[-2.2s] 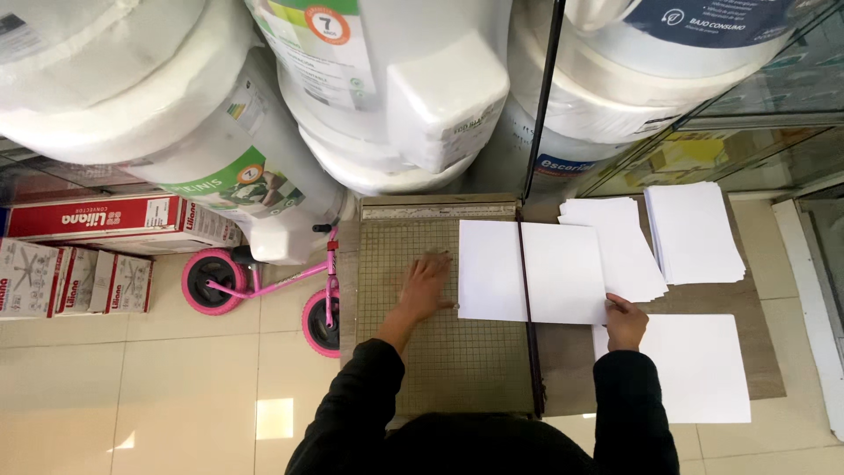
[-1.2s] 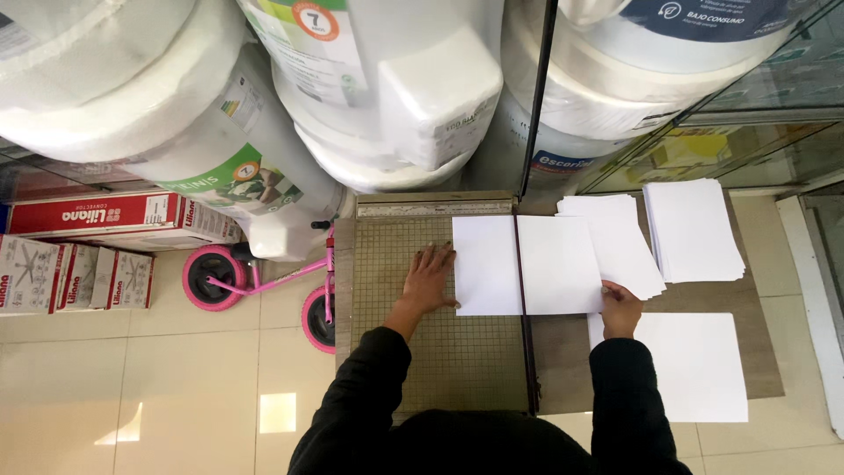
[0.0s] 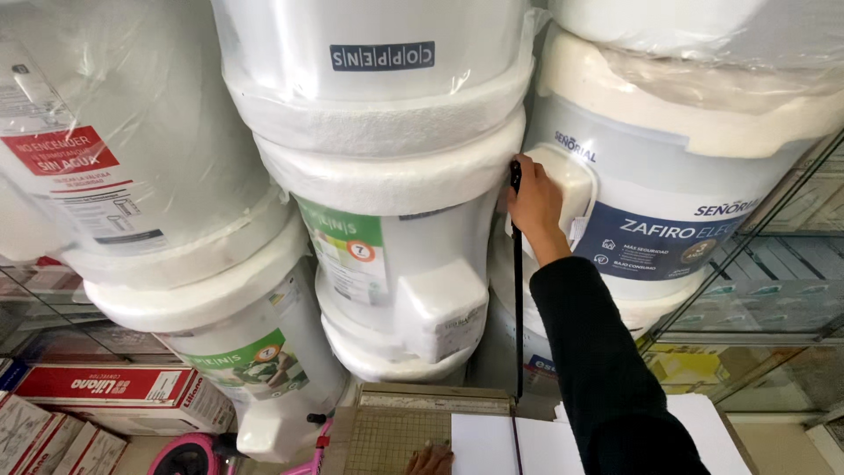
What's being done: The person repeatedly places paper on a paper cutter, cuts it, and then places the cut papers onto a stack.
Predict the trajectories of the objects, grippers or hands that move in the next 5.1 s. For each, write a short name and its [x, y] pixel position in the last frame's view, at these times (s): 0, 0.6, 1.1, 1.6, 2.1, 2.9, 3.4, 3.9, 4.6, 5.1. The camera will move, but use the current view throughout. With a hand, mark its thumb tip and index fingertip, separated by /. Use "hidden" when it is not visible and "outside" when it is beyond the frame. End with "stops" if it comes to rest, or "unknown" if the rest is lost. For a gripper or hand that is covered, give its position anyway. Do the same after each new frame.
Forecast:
paper cutter blade arm with black handle: [518, 277] [566, 464] outside outside [541, 361] [525, 287] stops
white paper sheet: [517, 449] outside outside outside outside [503, 465] outside outside [627, 465] hidden
left hand: [453, 448]/[456, 431] outside/[459, 448] outside/[462, 456] outside/[462, 456] outside/[457, 453] outside/[468, 444] outside/[494, 463] outside outside/[584, 471] [615, 458]/[592, 468]
right hand: [505, 184]/[517, 159] outside/[602, 468] outside outside [543, 328]/[549, 326] [528, 330]/[542, 313] outside outside outside outside/[665, 470]

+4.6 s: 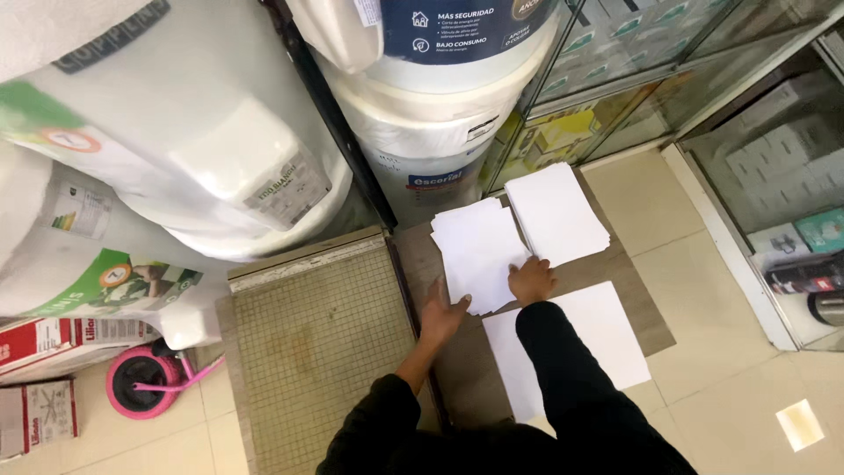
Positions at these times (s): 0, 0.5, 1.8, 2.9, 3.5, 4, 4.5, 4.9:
stack of large white sheets: [567, 351] [567, 351] [567, 351] [548, 356] [539, 352] [547, 359] stops
left hand: [472, 294]/[442, 274] [466, 254]/[455, 264] [494, 223]/[461, 206] [489, 379]/[472, 363] [459, 367]/[468, 359] [472, 383]/[472, 373] [462, 387]/[471, 378] [488, 377]/[473, 372]
right hand: [513, 267]/[531, 263] [500, 260]/[518, 241] [527, 290]/[506, 248] [603, 340]/[618, 338] [594, 353]/[613, 341] [609, 359]/[619, 357] [614, 361]/[618, 363] [627, 364]/[628, 362]

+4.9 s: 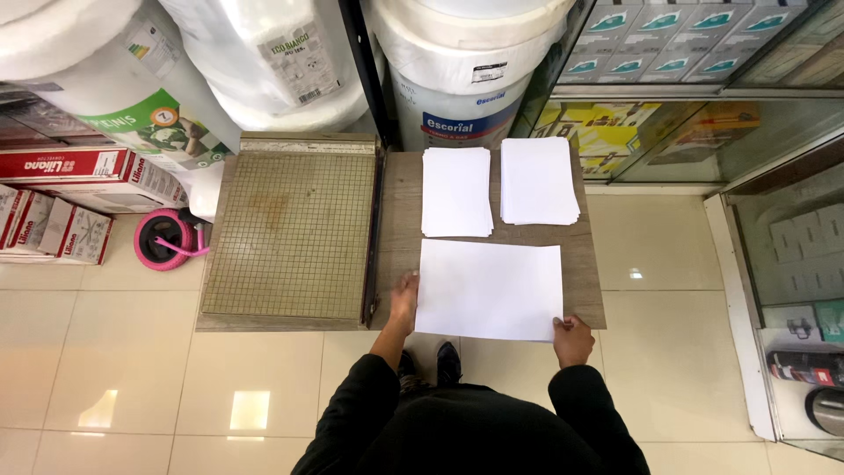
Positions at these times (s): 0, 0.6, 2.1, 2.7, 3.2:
stack of large white sheets: [489, 290] hidden [473, 283] stops
white paper sheet: [489, 290] [492, 286] [264, 215] [368, 208] [360, 191]
left hand: [420, 269]/[414, 271] [417, 284]/[414, 270] [203, 217]/[204, 210] [272, 194]/[272, 181] [287, 212]/[293, 172]
right hand: [556, 318]/[560, 320] [562, 311]/[561, 312] [355, 237]/[367, 234] [419, 220]/[422, 210] [431, 209]/[430, 198]

